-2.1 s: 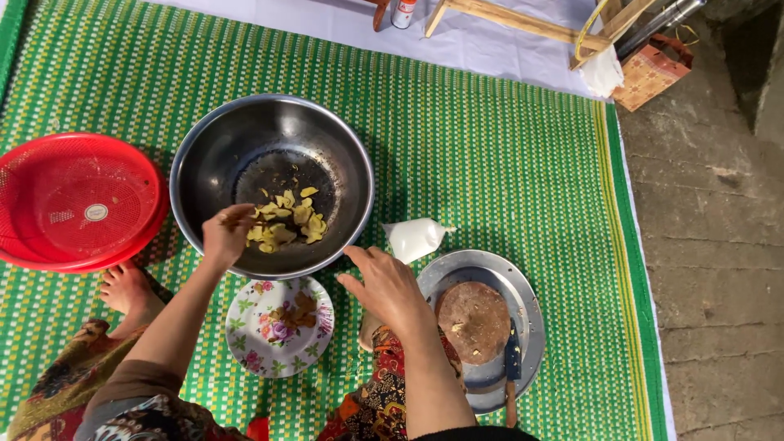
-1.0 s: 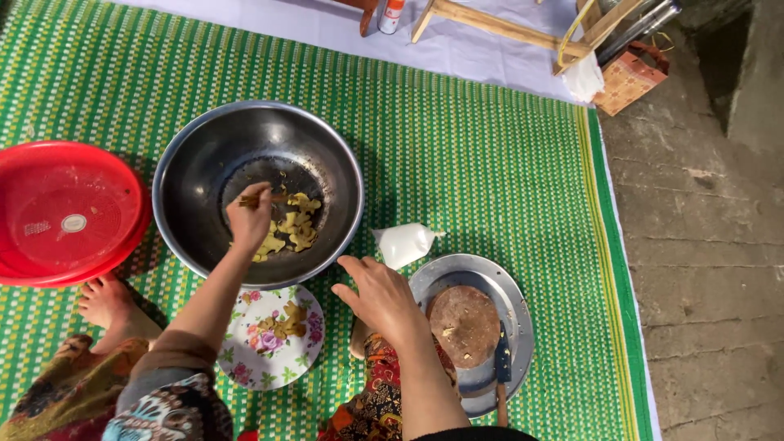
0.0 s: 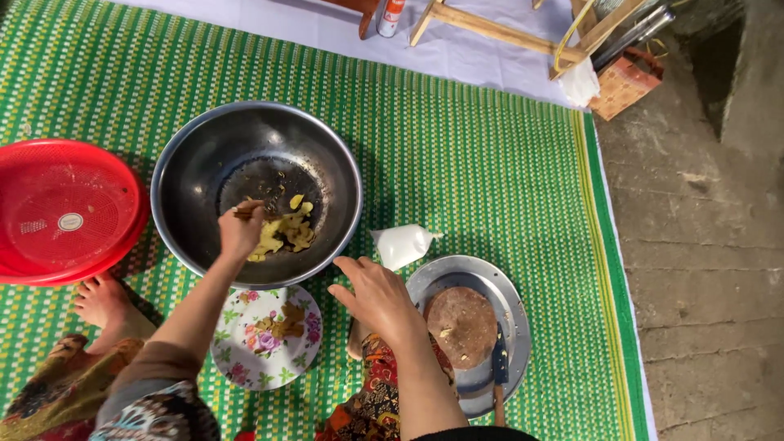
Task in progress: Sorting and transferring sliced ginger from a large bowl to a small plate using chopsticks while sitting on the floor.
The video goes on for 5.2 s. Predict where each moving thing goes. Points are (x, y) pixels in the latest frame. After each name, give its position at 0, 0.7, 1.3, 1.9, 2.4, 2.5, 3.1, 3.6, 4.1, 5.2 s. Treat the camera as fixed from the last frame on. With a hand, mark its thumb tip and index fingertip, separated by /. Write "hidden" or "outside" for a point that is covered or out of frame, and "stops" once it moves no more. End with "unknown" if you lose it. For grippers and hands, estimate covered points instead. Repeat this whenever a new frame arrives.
wooden chopsticks: (254, 216) (255, 227) (258, 221) (284, 214) (246, 220) (248, 225) (264, 236) (263, 236) (241, 234) (257, 232)
pile of yellow ginger slices: (285, 229) (285, 233) (281, 236) (256, 237) (270, 238) (271, 237) (288, 231) stops
left hand: (263, 210)/(265, 203) (261, 222)/(265, 216) (267, 218)/(274, 212) (284, 210)/(289, 203) (242, 222)/(248, 212) (248, 231)/(253, 219) (270, 234)/(273, 225) (260, 242)/(267, 234) (241, 228)/(249, 220) (257, 226)/(266, 221)

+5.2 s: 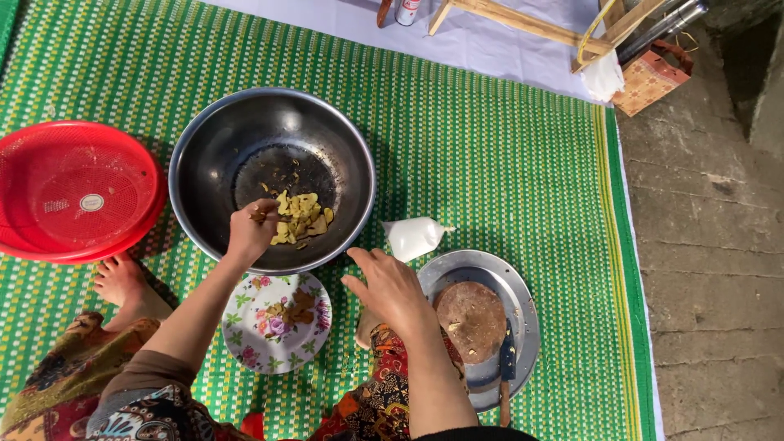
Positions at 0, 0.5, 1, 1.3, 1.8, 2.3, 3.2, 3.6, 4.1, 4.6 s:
wooden chopsticks: (268, 217) (265, 224) (284, 211) (289, 205) (283, 201) (293, 208) (269, 208) (289, 204) (292, 194) (279, 192)
pile of yellow ginger slices: (300, 217) (298, 214) (301, 212) (304, 215) (301, 216) (301, 220) (289, 220) (291, 220) (292, 221) (288, 227)
left hand: (268, 211)/(278, 206) (269, 225)/(275, 215) (283, 213)/(291, 205) (292, 197)/(298, 191) (289, 199)/(295, 193) (296, 215)/(298, 214) (271, 208)/(280, 198) (300, 201)/(303, 195) (300, 193)/(306, 185) (289, 190)/(293, 183)

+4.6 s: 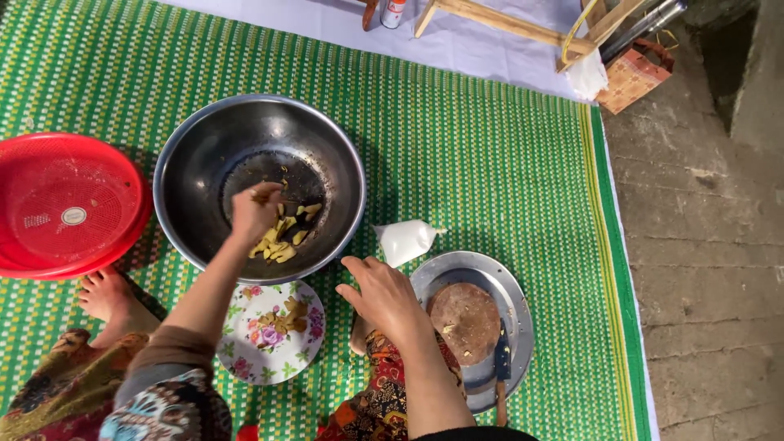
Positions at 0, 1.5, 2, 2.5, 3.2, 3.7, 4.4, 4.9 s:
wooden chopsticks: (270, 198) (244, 222) (275, 222) (239, 210) (276, 207) (245, 208) (285, 215) (280, 211)
pile of yellow ginger slices: (281, 234) (289, 227) (295, 227) (283, 225) (292, 228) (281, 229) (262, 225) (261, 229)
left hand: (281, 196)/(285, 189) (250, 222)/(258, 214) (278, 217)/(284, 211) (242, 201)/(249, 192) (284, 198)/(287, 192) (248, 202)/(253, 193) (289, 210)/(295, 204) (281, 204)/(287, 198)

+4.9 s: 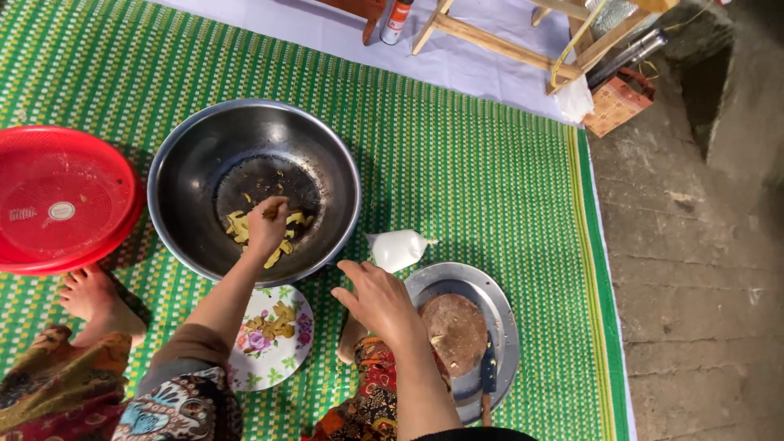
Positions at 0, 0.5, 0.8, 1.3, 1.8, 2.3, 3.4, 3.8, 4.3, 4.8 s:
wooden chopsticks: (279, 213) (273, 221) (284, 221) (278, 219) (301, 215) (324, 214) (277, 232) (316, 216) (276, 227) (305, 217)
pile of yellow ginger slices: (260, 230) (251, 229) (258, 236) (279, 247) (267, 231) (268, 224) (259, 230) (267, 225) stops
left hand: (281, 205)/(287, 200) (280, 216)/(285, 211) (289, 224)/(291, 220) (278, 229)/(280, 218) (227, 274)/(217, 241) (243, 295)/(238, 259) (226, 271)/(223, 241) (229, 271)/(224, 242) (291, 325)/(289, 315) (306, 332)/(296, 326)
right hand: (342, 287)/(343, 264) (337, 287)/(339, 265) (296, 253)/(300, 228) (263, 222)/(264, 209) (292, 214)/(297, 211) (320, 215)/(317, 212) (278, 232)/(273, 229) (313, 220)/(305, 213) (286, 225)/(277, 220) (310, 214)/(305, 213)

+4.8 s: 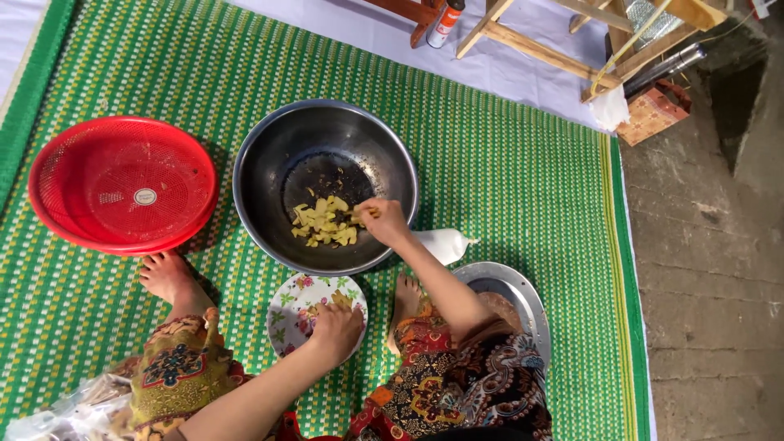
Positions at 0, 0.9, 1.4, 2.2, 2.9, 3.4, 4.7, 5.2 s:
wooden chopsticks: (358, 214) (330, 224) (356, 219) (341, 225) (386, 213) (373, 225) (393, 208) (375, 209)
pile of yellow ginger slices: (323, 222) (317, 228) (325, 227) (334, 228) (348, 220) (334, 225) (343, 217) (339, 218)
right hand: (363, 212)/(357, 211) (339, 222)/(331, 221) (359, 218)/(355, 220) (347, 222)/(340, 222) (392, 216)/(387, 211) (371, 226)/(366, 224) (394, 209)/(390, 206) (369, 210)/(365, 201)

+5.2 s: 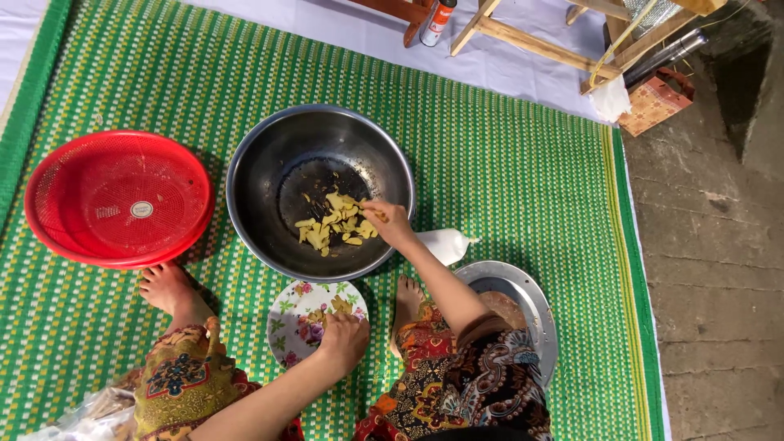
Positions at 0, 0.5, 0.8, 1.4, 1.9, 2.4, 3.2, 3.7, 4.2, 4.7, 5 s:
wooden chopsticks: (371, 212) (383, 215) (369, 212) (349, 227) (364, 223) (373, 224) (380, 216) (339, 224) (373, 199) (350, 224) (360, 225)
pile of yellow ginger slices: (336, 222) (338, 228) (333, 228) (322, 229) (334, 227) (332, 227) (332, 223) (320, 227) (328, 225) (322, 231) (324, 225)
right hand: (365, 212)/(362, 203) (390, 213)/(390, 221) (372, 211)/(367, 214) (345, 227)/(338, 228) (369, 223)/(359, 220) (377, 225)/(369, 225) (383, 214)/(378, 211) (343, 224)/(338, 218) (381, 204)/(377, 199) (354, 224)/(348, 220) (359, 224)/(353, 223)

